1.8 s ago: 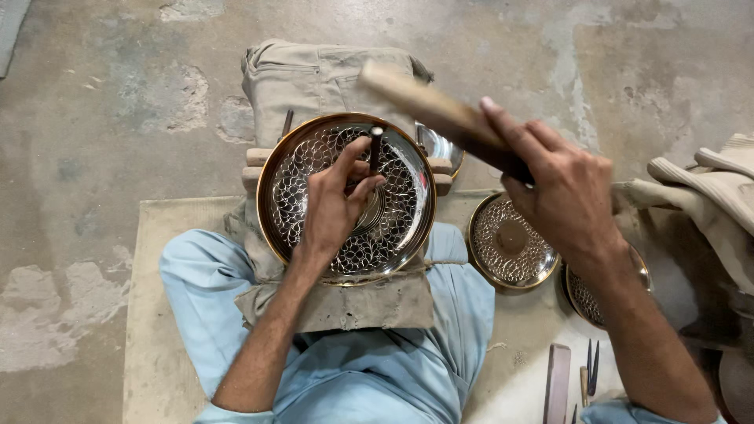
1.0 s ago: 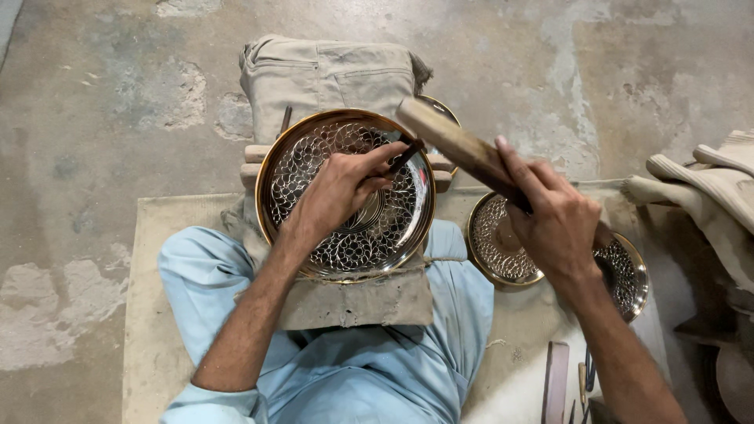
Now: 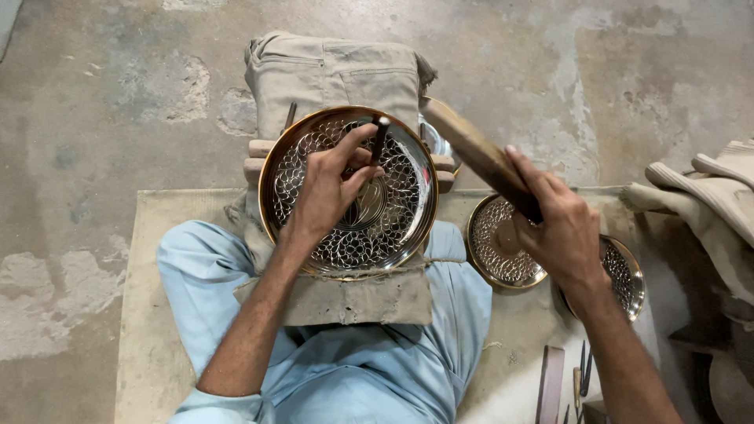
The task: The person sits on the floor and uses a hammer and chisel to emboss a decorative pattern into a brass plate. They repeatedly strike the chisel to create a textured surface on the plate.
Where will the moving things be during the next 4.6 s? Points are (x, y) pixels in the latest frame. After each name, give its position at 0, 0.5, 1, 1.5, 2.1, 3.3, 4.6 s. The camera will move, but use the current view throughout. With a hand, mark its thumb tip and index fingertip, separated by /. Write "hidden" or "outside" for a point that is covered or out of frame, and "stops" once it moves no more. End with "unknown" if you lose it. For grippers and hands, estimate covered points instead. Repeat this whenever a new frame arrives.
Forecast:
long wooden mallet stick: (501, 172) (487, 165) (502, 146) (498, 134) (474, 107) (431, 152) (492, 169)
dark metal chisel: (376, 151) (383, 151) (379, 151) (376, 151) (366, 153) (342, 184) (383, 147)
left hand: (377, 166)/(378, 127) (381, 171)/(388, 129) (380, 168)/(382, 129) (377, 169)/(376, 132) (370, 167)/(362, 134) (359, 178)/(335, 167) (380, 168)/(388, 126)
right hand: (519, 214)/(512, 147) (509, 204)/(502, 151) (518, 176)/(500, 128) (510, 153)/(489, 107) (501, 156)/(490, 92) (449, 160)/(415, 125) (509, 201)/(494, 144)

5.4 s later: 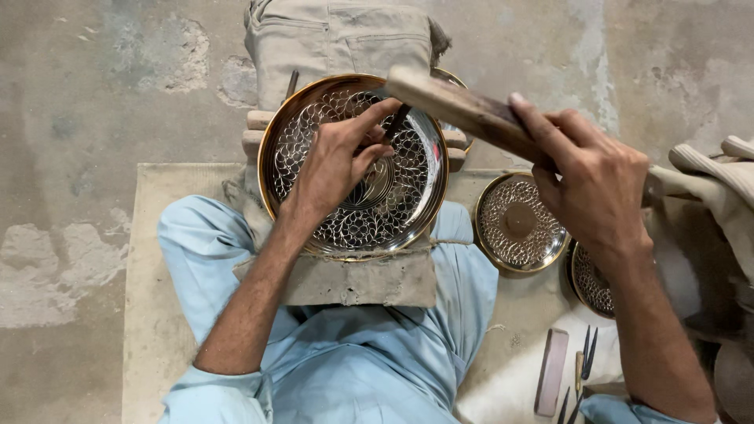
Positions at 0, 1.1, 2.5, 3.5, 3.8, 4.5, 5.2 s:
long wooden mallet stick: (509, 130) (512, 127) (498, 136) (505, 114) (489, 108) (489, 127) (453, 106)
dark metal chisel: (390, 132) (391, 132) (391, 136) (366, 137) (352, 143) (349, 158) (348, 151)
left hand: (388, 145)/(398, 103) (385, 147)/(398, 107) (381, 151)/(399, 113) (366, 150)/(365, 116) (366, 150)/(342, 119) (367, 159)/(343, 149) (367, 160)/(335, 134)
right hand: (536, 160)/(520, 104) (535, 164)/(535, 106) (523, 171)/(506, 108) (517, 116)/(472, 85) (504, 107)/(458, 77) (488, 124)/(426, 102) (479, 116)/(443, 73)

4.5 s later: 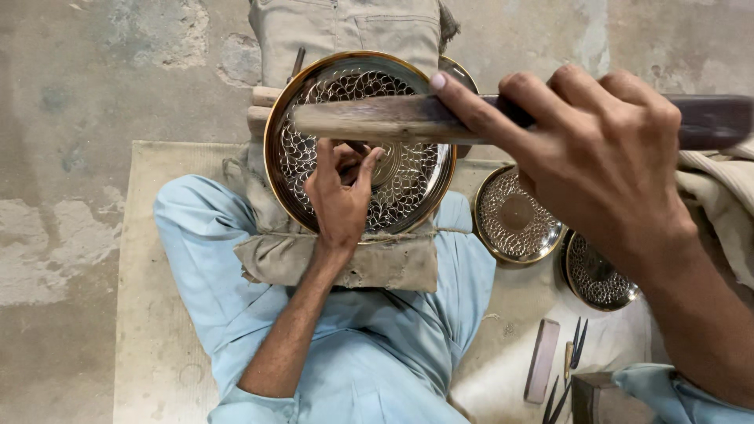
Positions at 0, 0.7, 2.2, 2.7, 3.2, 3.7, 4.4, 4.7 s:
long wooden mallet stick: (512, 121) (478, 99) (520, 150) (497, 198) (533, 148) (531, 128) (517, 167) (509, 198)
dark metal chisel: (358, 148) (358, 141) (416, 139) (407, 130) (405, 124) (408, 126) (425, 147) (422, 152)
left hand: (377, 150)/(353, 139) (377, 151)/(346, 124) (406, 158)/(428, 117) (398, 150)/(420, 116) (393, 145)/(409, 108) (395, 141)/(413, 110) (404, 165)/(436, 139) (404, 164)/(438, 140)
right hand: (509, 119)/(450, 94) (503, 110)/(473, 63) (545, 186)/(544, 131) (508, 228)/(515, 181) (532, 189)/(556, 127) (547, 164)/(561, 100) (510, 210)/(543, 162) (508, 225)/(535, 188)

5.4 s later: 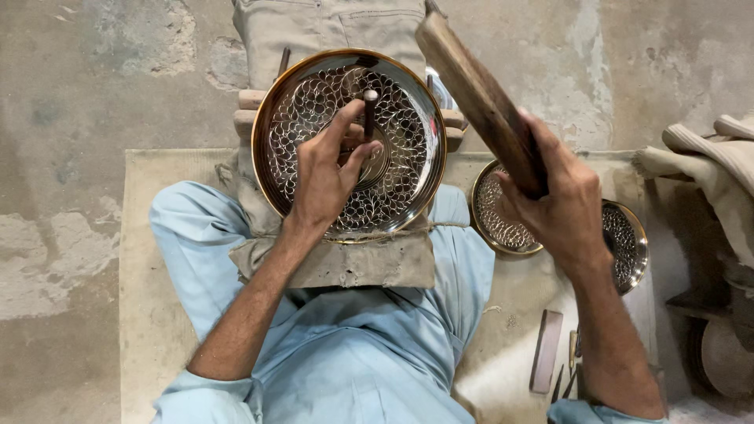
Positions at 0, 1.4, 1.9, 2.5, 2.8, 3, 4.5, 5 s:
long wooden mallet stick: (501, 124) (517, 147) (526, 134) (509, 162) (516, 158) (516, 151) (525, 123) (516, 134)
dark metal chisel: (369, 122) (403, 137) (397, 138) (397, 132) (395, 118) (402, 121) (397, 126) (391, 123)
left hand: (376, 139)/(367, 102) (390, 156)/(411, 118) (386, 153)/(406, 119) (385, 144)/(402, 116) (385, 134)/(400, 99) (392, 139)/(408, 104) (386, 146)/(403, 103) (379, 139)/(394, 103)
right hand: (496, 182)/(529, 113) (531, 180)/(547, 124) (522, 176)/(551, 112) (529, 200)/(520, 140) (525, 207)/(537, 144) (516, 195)/(539, 136) (520, 178)/(537, 117) (526, 175)/(526, 111)

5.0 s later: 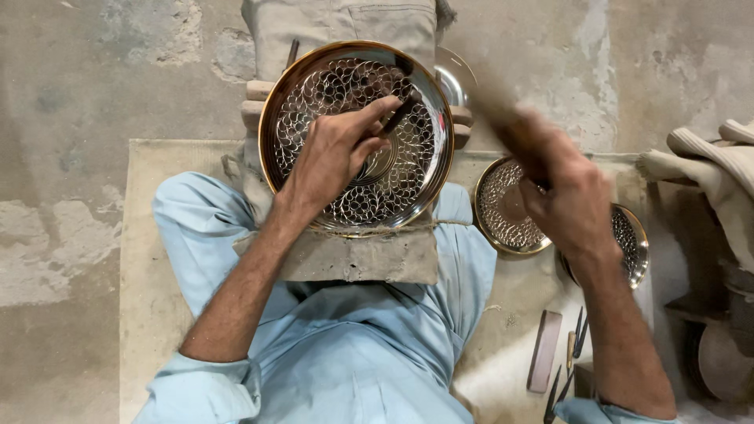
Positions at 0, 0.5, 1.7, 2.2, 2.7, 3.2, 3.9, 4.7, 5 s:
long wooden mallet stick: (518, 135) (505, 119) (430, 114) (466, 116) (505, 109) (493, 106) (503, 115) (495, 127) (499, 128)
dark metal chisel: (392, 121) (378, 118) (351, 146) (347, 131) (373, 123) (372, 120) (369, 130) (345, 151) (344, 152)
left hand: (380, 137)/(397, 102) (376, 135)/(378, 97) (364, 149)/(351, 137) (356, 140)/(328, 108) (376, 142)/(375, 102) (376, 137)/(375, 99) (373, 145)/(368, 109) (358, 152)/(339, 140) (357, 149)/(333, 137)
right hand: (528, 176)/(530, 112) (529, 138)/(509, 92) (481, 119)/(432, 74) (509, 126)/(481, 73) (530, 156)/(517, 80) (527, 123)/(500, 75) (510, 144)/(508, 76) (503, 133)/(433, 109) (503, 137)/(421, 106)

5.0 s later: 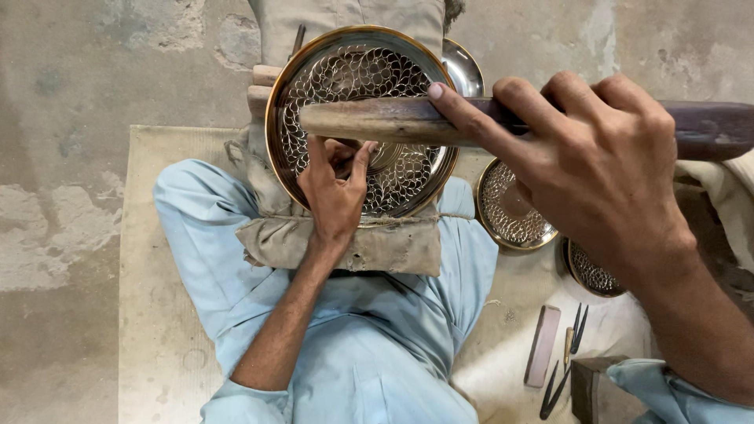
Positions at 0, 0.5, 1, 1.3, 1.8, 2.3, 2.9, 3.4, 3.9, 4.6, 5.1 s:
long wooden mallet stick: (518, 125) (523, 120) (517, 123) (476, 103) (518, 145) (571, 219) (515, 166) (501, 169) (525, 135) (529, 130) (535, 91)
dark metal chisel: (352, 145) (349, 154) (346, 156) (363, 129) (392, 128) (400, 94) (435, 129) (433, 134) (417, 113) (423, 119) (392, 102)
left hand: (366, 143)/(343, 130) (366, 147)/(342, 128) (367, 148)/(349, 131) (380, 144)/(360, 111) (390, 146)/(396, 105) (395, 122)/(405, 64) (408, 142)/(449, 117) (405, 143)/(450, 118) (401, 131)/(428, 95) (396, 133)/(430, 102) (389, 116)/(396, 75)
right hand: (521, 134)/(440, 100) (510, 111)/(436, 101) (509, 117)/(435, 103) (505, 124)/(479, 62) (529, 173)/(519, 117) (447, 237)/(467, 229) (480, 220)/(510, 197) (491, 213)/(516, 192) (514, 193)/(545, 153) (508, 191)/(536, 160) (525, 157)/(560, 99)

